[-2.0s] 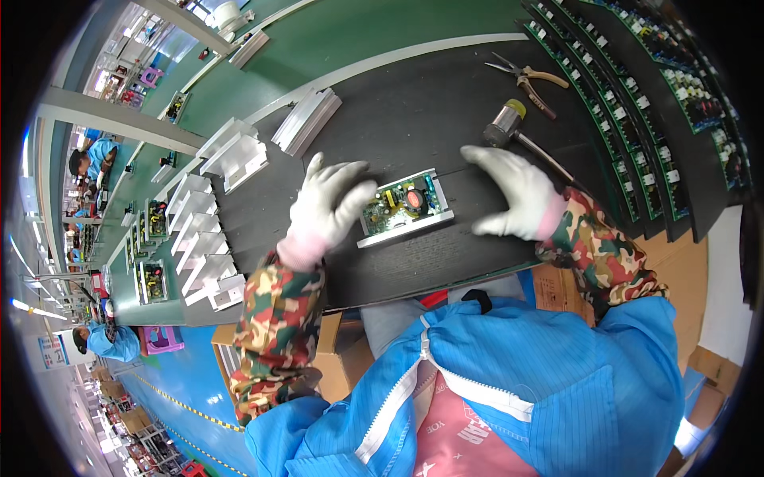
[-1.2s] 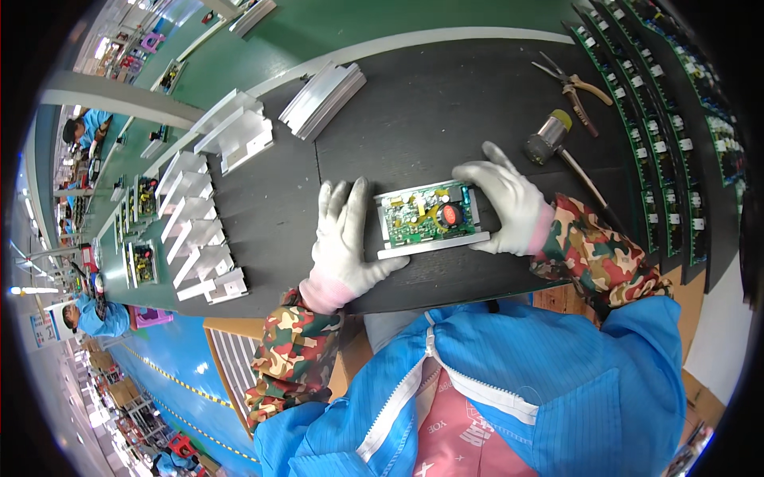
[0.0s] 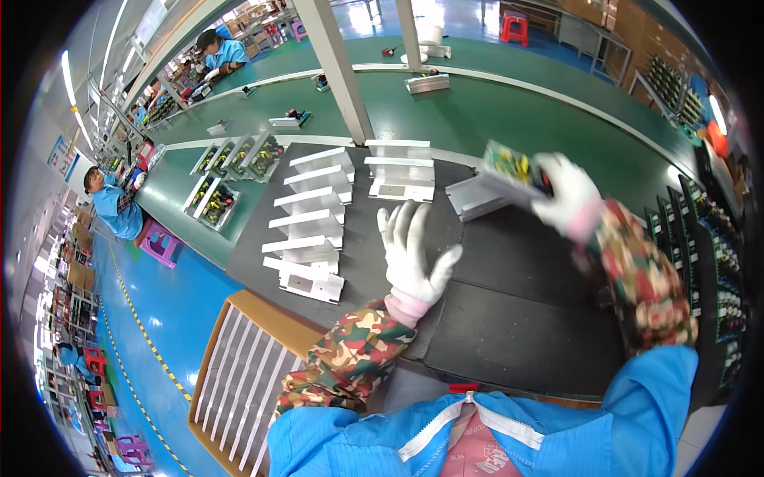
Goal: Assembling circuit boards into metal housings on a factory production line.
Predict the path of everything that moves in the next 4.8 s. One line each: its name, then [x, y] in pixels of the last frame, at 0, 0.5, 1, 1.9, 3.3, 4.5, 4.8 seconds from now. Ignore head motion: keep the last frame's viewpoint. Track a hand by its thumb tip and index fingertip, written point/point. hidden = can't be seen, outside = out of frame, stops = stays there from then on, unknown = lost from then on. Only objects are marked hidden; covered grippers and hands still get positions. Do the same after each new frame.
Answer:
metal housing with fitted circuit board: [514, 175] [432, 118] [436, 145] stops
aluminium housing: [476, 198] [476, 198] [492, 218] [503, 312] [499, 314] [511, 319] [500, 315]
long-nose pliers: hidden hidden hidden [632, 243] [541, 374] [547, 378] [542, 373]
left hand: [459, 251]/[424, 209] [449, 249]/[428, 215] [454, 266]/[414, 226] [521, 288]/[450, 241] [529, 306]/[486, 241] [534, 334]/[508, 255] [524, 322]/[494, 254]
right hand: [538, 202]/[535, 164] [435, 125]/[443, 112] [500, 243]/[497, 194] [624, 259]/[648, 243] [552, 403]/[547, 379] [561, 396]/[555, 388] [557, 391]/[549, 385]

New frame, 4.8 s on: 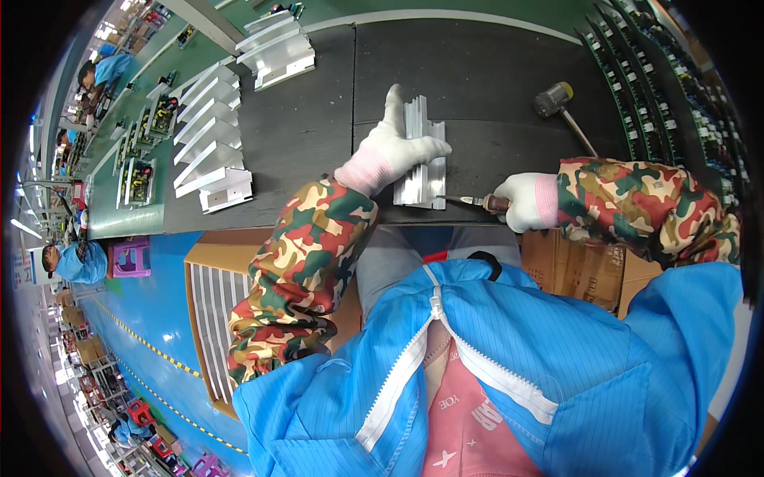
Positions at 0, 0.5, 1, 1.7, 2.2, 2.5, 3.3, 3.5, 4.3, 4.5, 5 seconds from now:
aluminium housing: [421, 155] [391, 150] [389, 162] [413, 166] [412, 168] [413, 166] [418, 168] [412, 168] [441, 172] [439, 175] [442, 169]
long-nose pliers: [489, 203] [554, 61] [565, 81] stops
green circuit board: hidden hidden hidden [640, 96] [486, 180] [484, 178] [446, 169] [458, 168] [444, 166] [441, 169] [442, 163]
left hand: [442, 148]/[390, 95] [343, 141]/[310, 128] [397, 145]/[402, 120] [414, 151]/[409, 134] [410, 149]/[409, 134] [411, 148]/[409, 133] [419, 152]/[418, 136] [375, 133]/[387, 115] [388, 134]/[407, 127] [386, 131]/[405, 128] [405, 177]/[395, 131]
right hand: [519, 224]/[509, 220] [555, 87]/[566, 77] [632, 81]/[638, 63] [662, 122]/[665, 119] [495, 196]/[505, 180] [493, 197]/[503, 178] [453, 192]/[466, 172] [469, 191]/[476, 141] [479, 158]/[472, 116] [484, 143]/[472, 114] [527, 146]/[504, 121]

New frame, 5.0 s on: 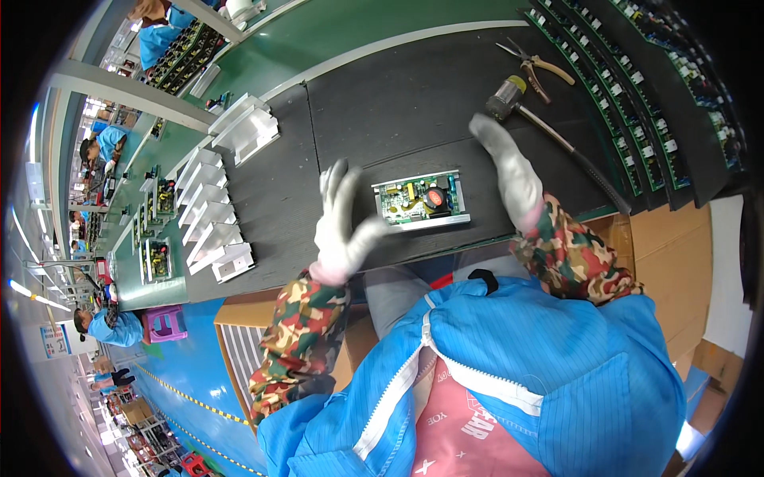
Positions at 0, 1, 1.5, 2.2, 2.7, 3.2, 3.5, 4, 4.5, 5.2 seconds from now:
aluminium housing: [421, 203] [421, 203] [415, 203] [409, 202] [389, 216] [309, 72] [296, 56] [273, 17] stops
green circuit board: [419, 198] [419, 198] [417, 198] [414, 196] [400, 205] [325, 63] [306, 49] [289, 19] hidden hidden
aluminium housing: [252, 135] [252, 135] [252, 135] [252, 135] [252, 135] [252, 135] [252, 135] [252, 135] [263, 129] [398, 159]
left hand: [386, 222]/[367, 175] [418, 239]/[383, 186] [398, 233]/[360, 195] [398, 229]/[360, 194] [371, 225]/[329, 181] [302, 168]/[274, 151] [308, 169]/[284, 151] [316, 174]/[292, 152] [283, 168]/[250, 156] [374, 171]/[362, 144]
right hand: [505, 154]/[477, 130] [450, 227]/[456, 168] [451, 231]/[441, 162] [451, 226]/[440, 162] [457, 228]/[424, 175] [355, 80]/[345, 59] [322, 56]/[314, 44] [315, 53]/[320, 44] [271, 110]/[278, 106] [707, 101]/[701, 87]

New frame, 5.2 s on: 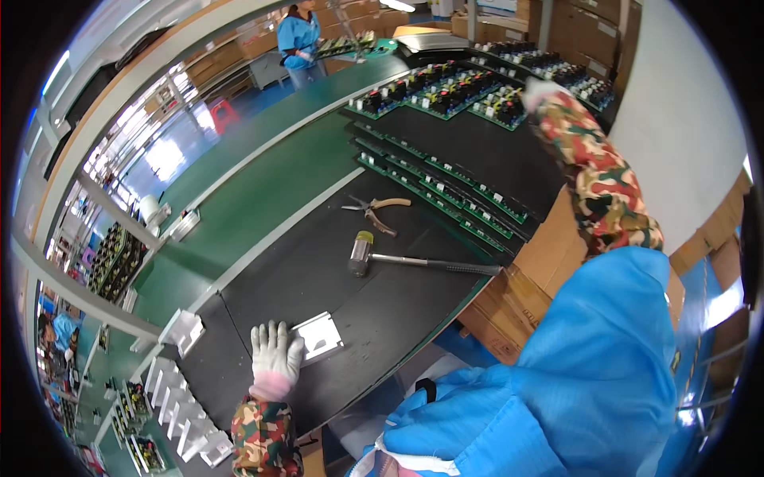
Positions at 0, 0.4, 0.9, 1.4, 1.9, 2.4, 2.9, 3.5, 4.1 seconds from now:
aluminium housing: [310, 339] [310, 342] [322, 362] [321, 363] [320, 364] [316, 367] [329, 361] stops
green circuit board: hidden [544, 113] [365, 336] [359, 341] [355, 343] [336, 354] [320, 359] [312, 363] [313, 364]
left hand: [296, 356]/[279, 338] [300, 345]/[294, 332] [309, 364]/[300, 347] unknown
right hand: [511, 106]/[502, 99] [554, 106]/[564, 100] [386, 328]/[392, 309] [377, 341]/[384, 325] [373, 345]/[377, 327] [368, 366]/[343, 326] [338, 339]/[326, 306] [353, 339]/[334, 313] [364, 364]/[360, 337]

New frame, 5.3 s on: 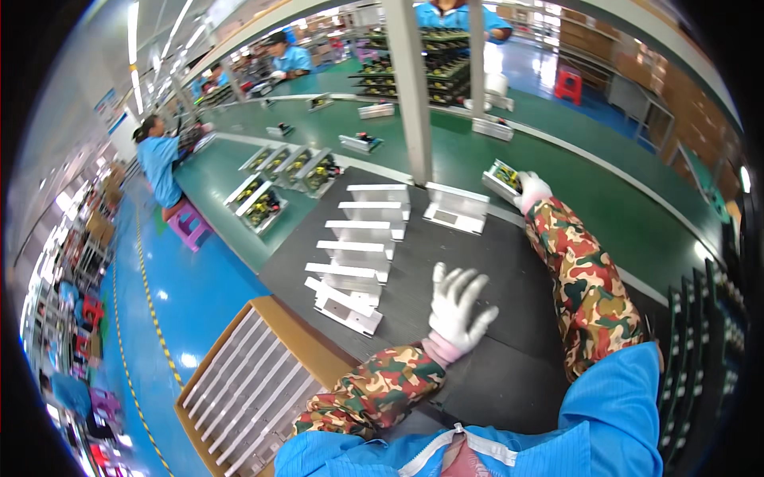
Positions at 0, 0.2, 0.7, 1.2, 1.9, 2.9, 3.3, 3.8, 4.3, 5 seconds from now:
aluminium housing: [503, 184] [489, 201] stops
green circuit board: [507, 178] [494, 176] [455, 173] stops
aluminium housing: [456, 209] [456, 209] [486, 271] [515, 376] [523, 383] [531, 386] [533, 393] [519, 379] [535, 393] [535, 390]
green circuit board: hidden hidden hidden hidden [624, 405] [572, 419] [571, 424] [560, 407] [548, 396] [545, 391]
left hand: [495, 311]/[484, 277] [493, 314]/[483, 280] [472, 298]/[458, 262] [503, 348]/[504, 310] [504, 360]/[508, 342] [507, 360]/[510, 341] [496, 365]/[502, 354] [483, 329]/[503, 316] [485, 330]/[509, 330] [478, 383]/[489, 370]
right hand: [519, 200]/[520, 177] [489, 181]/[498, 166] [493, 250]/[493, 251] [718, 340]/[729, 321] [622, 410]/[638, 395] [535, 412]/[548, 401] [510, 402]/[530, 396] [509, 399]/[536, 371] [549, 381]/[557, 347] [510, 407]/[528, 396]

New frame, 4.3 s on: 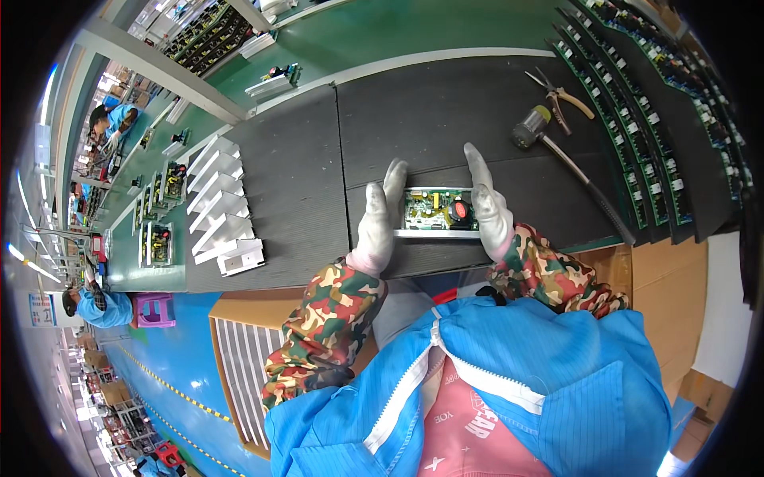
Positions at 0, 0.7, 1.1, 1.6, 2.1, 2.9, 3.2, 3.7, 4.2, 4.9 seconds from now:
aluminium housing: [437, 215] [436, 210] [434, 220] [391, 57] outside stops
green circuit board: [439, 210] [436, 204] [436, 214] [390, 48] outside stops
aluminium housing: [236, 256] [236, 256] [236, 256] [236, 256] [236, 256] [239, 262] [259, 239] [413, 209] [432, 180] [435, 189]
green circuit board: hidden hidden hidden hidden hidden hidden hidden [718, 166] [733, 163] [497, 200]
left hand: [366, 185]/[405, 169] [411, 239]/[408, 220] [438, 241]/[437, 222] [348, 172]/[314, 150] [355, 181]/[324, 155] [228, 272]/[212, 241] [238, 243]/[241, 219] [426, 188]/[431, 171] [426, 187]/[429, 170] [432, 182]/[425, 160]
right hand: [478, 191]/[469, 152] [463, 242]/[474, 219] [467, 235]/[466, 196] [423, 65]/[407, 43] [403, 61]/[404, 52] [447, 229]/[402, 191] [702, 108]/[708, 90] [726, 166]/[728, 172] unknown

